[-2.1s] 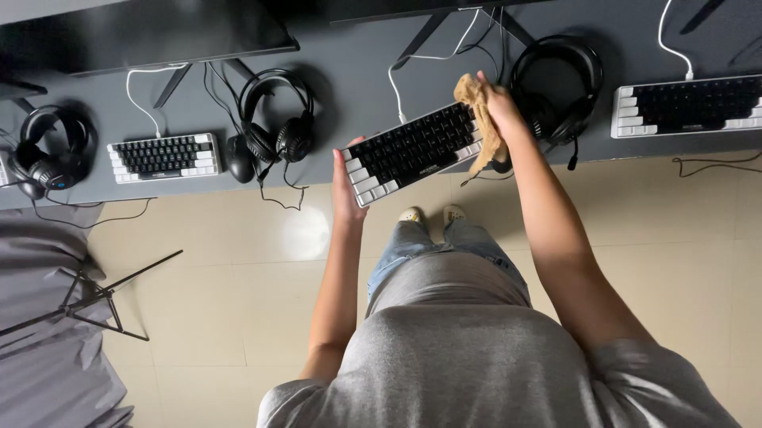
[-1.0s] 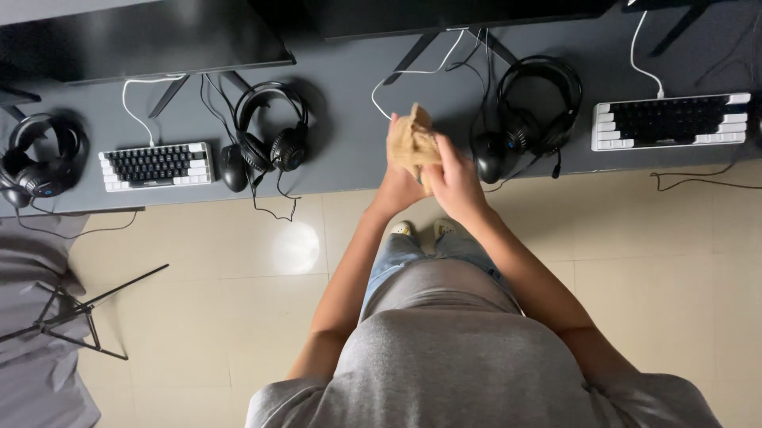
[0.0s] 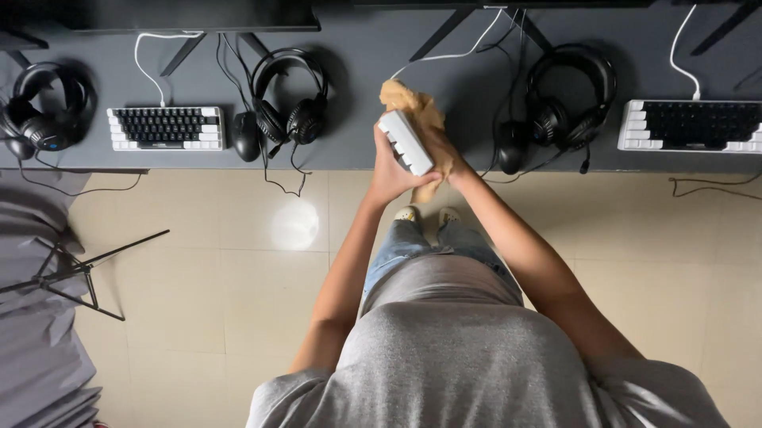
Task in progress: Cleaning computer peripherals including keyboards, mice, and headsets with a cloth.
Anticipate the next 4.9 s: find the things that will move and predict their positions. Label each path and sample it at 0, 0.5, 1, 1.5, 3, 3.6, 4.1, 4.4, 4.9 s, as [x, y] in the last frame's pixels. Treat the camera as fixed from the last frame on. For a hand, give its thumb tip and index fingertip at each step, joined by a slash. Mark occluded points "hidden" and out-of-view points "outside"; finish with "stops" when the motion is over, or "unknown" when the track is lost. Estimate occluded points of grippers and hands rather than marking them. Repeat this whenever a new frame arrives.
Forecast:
black and white keyboard: [406, 143] [436, 130] [441, 140] [439, 142] [432, 115] stops
tan cleaning cloth: [423, 119] [468, 157] [557, 167] [598, 210] [498, 45] [506, 41] [503, 55] [504, 78] [515, 111]
left hand: [441, 176]/[394, 110] [452, 173]/[415, 78] [477, 181]/[495, 104] [483, 173]/[492, 110] [507, 46]/[505, 49] [503, 78]/[503, 75] [481, 74]/[486, 71] [487, 72]/[488, 69] [513, 59]/[523, 61]
right hand: [415, 135]/[404, 126] [496, 150]/[474, 132] [562, 185]/[561, 159] [634, 186]/[618, 168] [497, 28]/[493, 24] [525, 6]/[515, 2] [516, 30]/[501, 30] [517, 54]/[502, 54] [520, 94]/[507, 88]

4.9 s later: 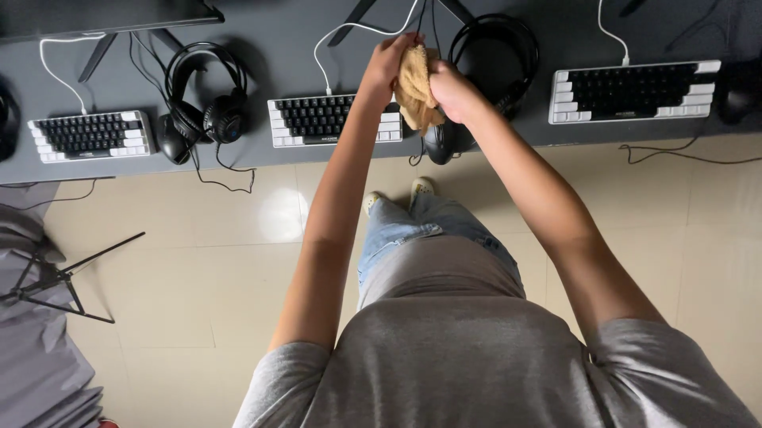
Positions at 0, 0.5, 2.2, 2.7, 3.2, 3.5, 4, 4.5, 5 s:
tan cleaning cloth: [416, 88] [415, 150] hidden [512, 103] [447, 126] [442, 137] [444, 136] [487, 140] [451, 136]
black wired mouse: [439, 140] hidden [457, 161] [420, 150] [420, 141] [420, 137] [420, 128] [422, 123] [406, 121]
left hand: [405, 33]/[419, 34] [394, 25]/[396, 31] [457, 165]/[474, 149] [423, 142]/[436, 135] [418, 117]/[444, 110] [419, 109]/[438, 103] [408, 116]/[450, 117] [402, 99]/[432, 102] [404, 107]/[399, 104]
right hand: [416, 70]/[404, 65] [419, 132]/[405, 129] unknown

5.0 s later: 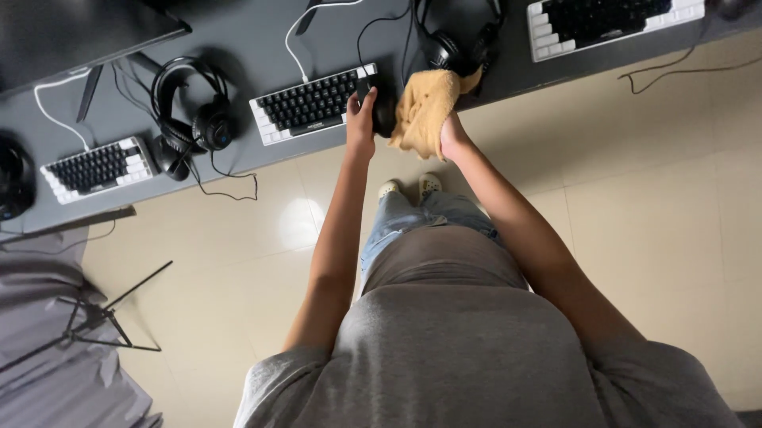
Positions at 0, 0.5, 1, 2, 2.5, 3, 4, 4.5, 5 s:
tan cleaning cloth: [425, 111] [407, 86] [409, 90] [433, 82] [418, 86] [366, 3] [377, 22] [413, 100] [437, 160]
black wired mouse: [379, 106] [368, 110] [368, 101] [392, 69] [364, 56] stops
left hand: [372, 92]/[368, 91] [373, 103]/[361, 94] [374, 99]/[357, 91] [406, 78]/[383, 56] [385, 33]/[390, 34] [374, 17]/[377, 23] [357, 46]/[364, 47] [396, 79]/[404, 79] [359, 69]/[368, 67]
right hand: [438, 93]/[418, 94] [415, 60]/[395, 69] [419, 63]/[398, 69] [447, 56]/[434, 57] [430, 59]/[415, 65] outside outside [405, 111]/[413, 110] [444, 155]/[447, 157]

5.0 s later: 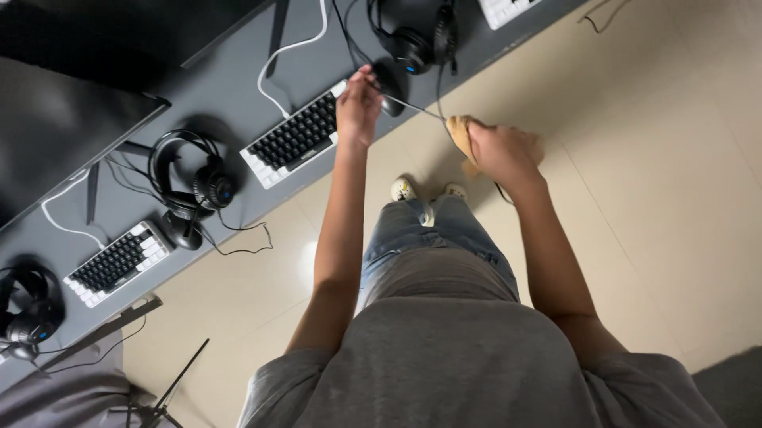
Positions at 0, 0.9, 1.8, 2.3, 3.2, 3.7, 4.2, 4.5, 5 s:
tan cleaning cloth: [464, 140] [468, 138] [460, 105] [512, 75] [436, 106] [439, 107] [441, 108] [428, 130] [420, 120]
left hand: [366, 75]/[373, 71] [335, 64]/[352, 69] [414, 106]/[422, 102] [435, 125]/[440, 129] [381, 117]/[397, 117] [431, 129]/[422, 121] [383, 138]/[357, 125] [423, 140]/[411, 124] [425, 142]/[421, 142]
right hand: [471, 134]/[473, 136] [482, 127]/[473, 130] [469, 68]/[454, 81] [556, 56]/[528, 47] [458, 109]/[435, 98] [442, 84]/[434, 89] [448, 81]/[436, 87] [429, 111]/[416, 114] [432, 98]/[424, 102]

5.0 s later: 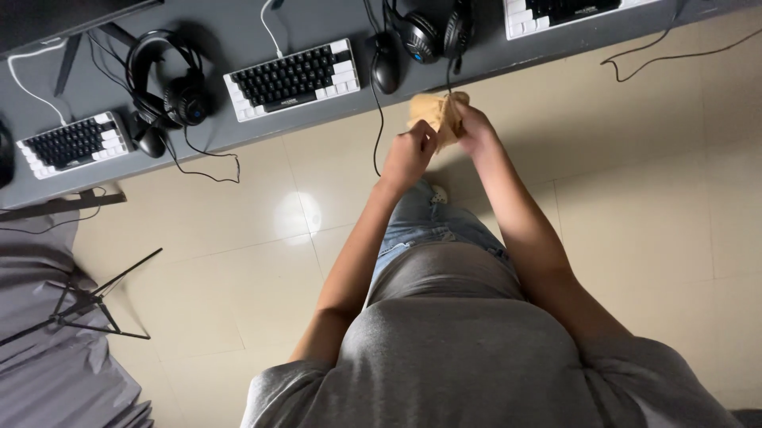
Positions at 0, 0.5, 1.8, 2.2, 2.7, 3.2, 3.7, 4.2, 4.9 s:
tan cleaning cloth: [436, 115] [461, 112] [492, 119] [468, 124] [490, 147] [501, 81] [519, 95] [504, 102] [508, 111]
black headset: [430, 24] [430, 24] [473, 24] [463, 26] [439, 11] [456, 46] [482, 40] [505, 60] [488, 123]
left hand: [432, 138]/[429, 137] [439, 158]/[436, 158] [458, 25]/[467, 15] [458, 19]/outside outside [458, 44]/[465, 35] [476, 36]/[493, 42] [495, 72]/[516, 74] [487, 109]/[475, 129]
right hand: [455, 97]/[445, 98] [489, 77]/[479, 80] [489, 124]/[501, 125] [474, 102]/[480, 110] [483, 151]/[491, 158] [480, 115]/[510, 81] [476, 119]/[492, 74] [507, 96]/[535, 66] [525, 40]/[530, 10]

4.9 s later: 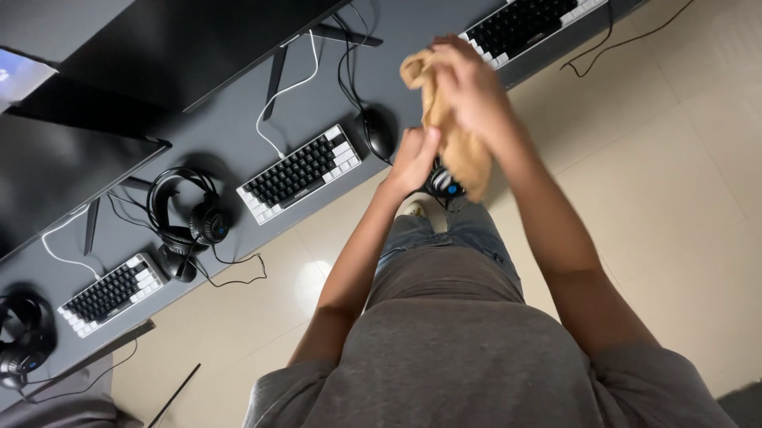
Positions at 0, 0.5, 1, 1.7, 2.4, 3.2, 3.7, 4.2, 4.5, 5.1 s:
tan cleaning cloth: [450, 125] [461, 86] [456, 65] [444, 133] [469, 114] [447, 142] [436, 170] [421, 127] [417, 132] [477, 138]
black headset: [438, 140] [433, 127] [424, 130] [394, 88] [405, 70] [422, 107] [470, 122] [467, 107] [424, 66] [439, 104]
left hand: [433, 128]/[434, 147] [425, 136]/[433, 136] [393, 113]/[401, 125] [335, 101]/[357, 106] [421, 114]/[430, 93] [411, 120]/[407, 115] [463, 162]/[439, 127] [461, 142]/[447, 120] [406, 91]/[388, 69] [388, 109]/[422, 117]
right hand: [440, 63]/[435, 39] [478, 56]/[442, 64] [463, 73]/[465, 54] [460, 115]/[435, 119] [442, 120]/[463, 92] [438, 143]/[426, 112] [428, 122]/[404, 117] [445, 120]/[422, 100] [404, 168]/[402, 134] [480, 117]/[472, 120]

